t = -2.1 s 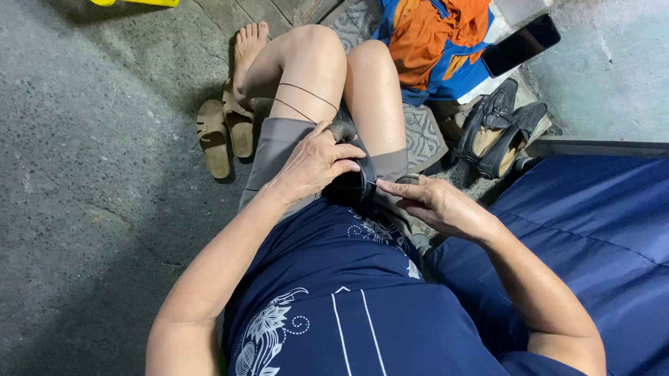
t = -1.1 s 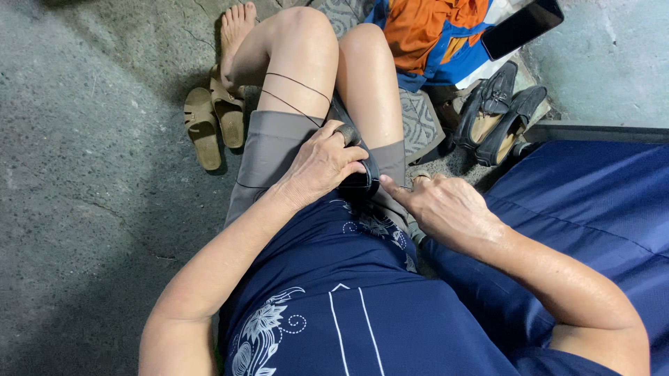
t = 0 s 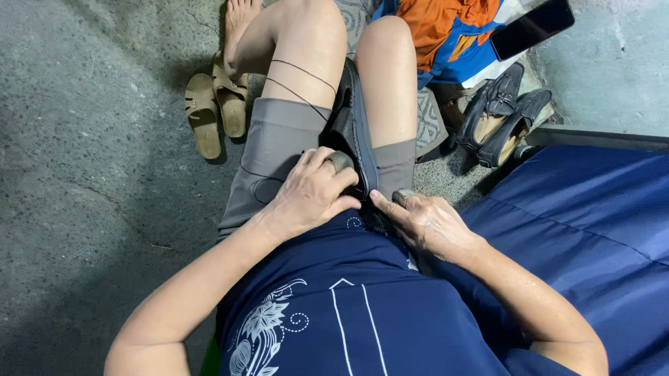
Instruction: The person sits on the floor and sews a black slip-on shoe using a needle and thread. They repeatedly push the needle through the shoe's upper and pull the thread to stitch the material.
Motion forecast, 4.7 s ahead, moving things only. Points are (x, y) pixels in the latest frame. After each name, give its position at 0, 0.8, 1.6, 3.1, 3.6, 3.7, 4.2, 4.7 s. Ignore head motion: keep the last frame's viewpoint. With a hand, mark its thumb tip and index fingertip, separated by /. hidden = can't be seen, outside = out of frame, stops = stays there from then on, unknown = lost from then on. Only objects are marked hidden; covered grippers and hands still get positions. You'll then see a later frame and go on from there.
wooden-handled sewing awl: hidden (387, 195) (452, 188) hidden (461, 209) (562, 169) hidden hidden
left hand: (361, 204)/(352, 182) (364, 188)/(370, 182) (380, 173)/(370, 167) (362, 179)/(363, 178) (342, 172)/(334, 176) (340, 177)/(335, 179) (358, 177)/(359, 169) (326, 154)/(329, 164)
right hand: (394, 221)/(371, 194) (398, 202)/(376, 180) (482, 200)/(442, 179) (378, 186)/(372, 168) (473, 156)/(474, 161) (630, 126)/(623, 144) (374, 178)/(379, 170) (371, 179)/(377, 178)

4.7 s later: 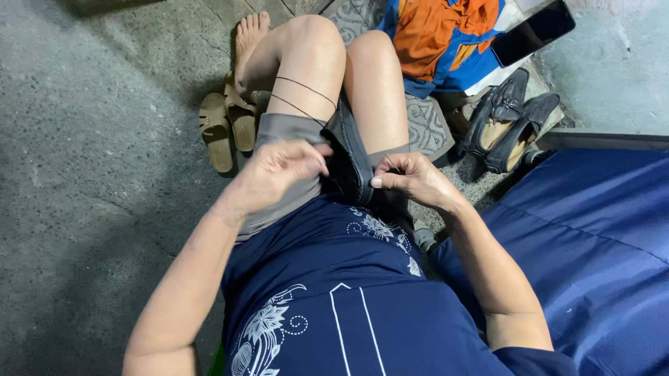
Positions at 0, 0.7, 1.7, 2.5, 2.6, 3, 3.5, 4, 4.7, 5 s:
black leather slip-on sandal: (349, 151) (344, 150) (343, 143) (352, 139) (350, 137) (350, 136) (352, 132) (351, 129) (348, 140) (350, 137)
left hand: (321, 161)/(325, 171) (348, 190)/(339, 195) (359, 239)/(356, 230) (349, 184)/(358, 173) (348, 182)/(357, 170) (354, 185)/(361, 171) (365, 186)/(369, 173) (369, 185)/(368, 173) (367, 220)/(371, 216) (353, 199)/(354, 185)
right hand: (371, 185)/(378, 184) (358, 190)/(363, 178) (337, 251)/(336, 253) (385, 226)/(371, 199) (384, 224)/(368, 198) (402, 230)/(376, 198) (414, 223)/(382, 197) (393, 217)/(371, 199) stops

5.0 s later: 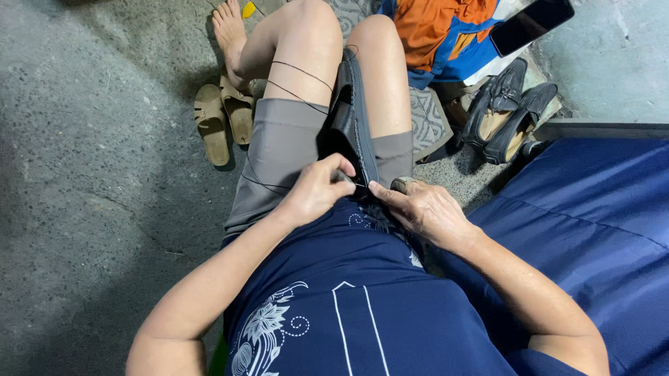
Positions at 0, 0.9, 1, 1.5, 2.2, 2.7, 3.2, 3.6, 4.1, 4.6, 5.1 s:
wooden-handled sewing awl: (374, 192) (410, 194) (403, 190) hidden hidden (433, 218) hidden hidden hidden hidden hidden
left hand: (354, 189)/(355, 174) (339, 168)/(345, 167) (341, 166)/(346, 163) (366, 198)/(355, 202) (368, 190)/(373, 183) (340, 186)/(339, 184) (359, 196)/(358, 178) (296, 134)/(294, 145) (358, 188)/(353, 192) (349, 186)/(333, 177) (139, 182)/(113, 179)
right hand: (394, 208)/(370, 184) (394, 209)/(397, 179) (383, 200)/(389, 176) (375, 178)/(377, 180) (368, 198)/(356, 178) (445, 166)/(442, 171) (379, 192)/(385, 162) (374, 181)/(379, 182) (374, 183)/(375, 185) (378, 197)/(383, 200) (385, 204)/(388, 179)

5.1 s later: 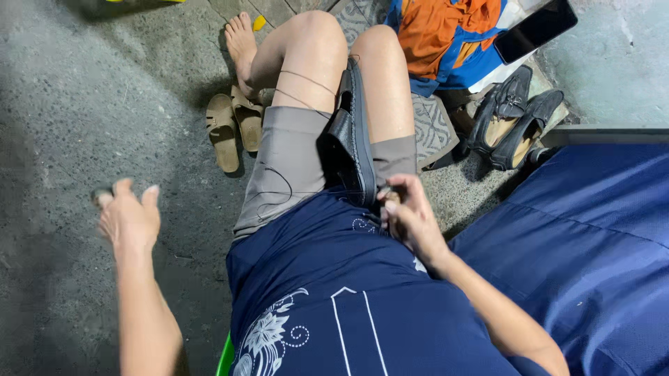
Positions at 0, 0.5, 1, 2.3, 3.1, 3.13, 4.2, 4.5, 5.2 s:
wooden-handled sewing awl: hidden (383, 197) (384, 194) (376, 196) (385, 194) (385, 193) (431, 193) hidden hidden
left hand: (153, 186)/(129, 183) (358, 174)/(365, 160) (362, 177)/(366, 161) (368, 175)/(373, 164) (383, 219)/(390, 213) (377, 209)/(383, 203) (355, 178)/(355, 175) (358, 170)/(354, 151) (370, 206)/(360, 192)
right hand: (388, 207)/(391, 183) (395, 210)/(376, 183) (410, 215)/(384, 185) (400, 204)/(374, 189) (404, 199)/(380, 188) (404, 201)/(380, 188) (419, 206)/(411, 171) (383, 188)/(387, 182) (380, 159)/(381, 171)

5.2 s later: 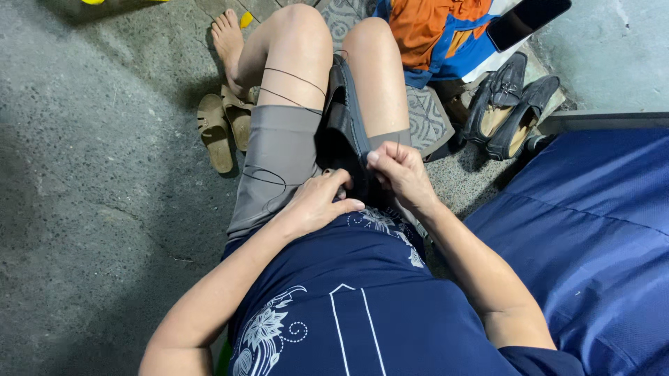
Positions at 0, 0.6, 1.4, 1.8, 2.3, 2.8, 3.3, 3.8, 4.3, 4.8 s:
black leather slip-on sandal: (345, 127) (343, 129) (345, 127) (350, 130) (344, 128) (339, 128) (339, 127) (352, 112) (342, 119) (342, 119)
wooden-handled sewing awl: hidden hidden (414, 213) (478, 134) hidden hidden hidden hidden (377, 210) (376, 201)
left hand: (362, 204)/(352, 190) (359, 198)/(355, 195) (348, 175)/(346, 181) (322, 180)/(339, 165) (347, 175)/(344, 183) (350, 198)/(353, 205) (347, 180)/(344, 189) (356, 193)/(349, 161) (271, 184)/(256, 149) (197, 154)/(189, 127)
right hand: (370, 156)/(371, 168) (390, 172)/(391, 171) (389, 169)/(386, 176) (472, 128)/(476, 104) (371, 181)/(375, 179) (362, 180)/(370, 180) (358, 184)/(364, 182) (355, 193)/(353, 165) (372, 226)/(367, 231) (376, 212)/(371, 184)

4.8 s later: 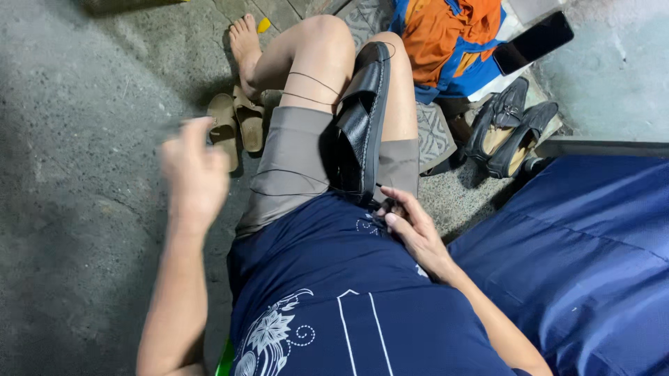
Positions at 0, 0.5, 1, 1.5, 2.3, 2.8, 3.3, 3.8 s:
wooden-handled sewing awl: (389, 206) (380, 199) (381, 197) (387, 201) (381, 198) (380, 196) (378, 194) (429, 200)
left hand: (216, 148)/(212, 121) (360, 174)/(371, 147) (363, 177)/(376, 145) (369, 180)/(381, 150) (369, 190)/(358, 171) (374, 216)/(377, 216) (355, 193)/(358, 179) (380, 186)/(378, 177)
right hand: (389, 216)/(384, 188) (390, 216)/(374, 191) (402, 217)/(381, 193) (414, 220)/(388, 192) (396, 208)/(377, 189) (387, 207)/(367, 190) (390, 206)/(374, 188) (443, 213)/(412, 190)

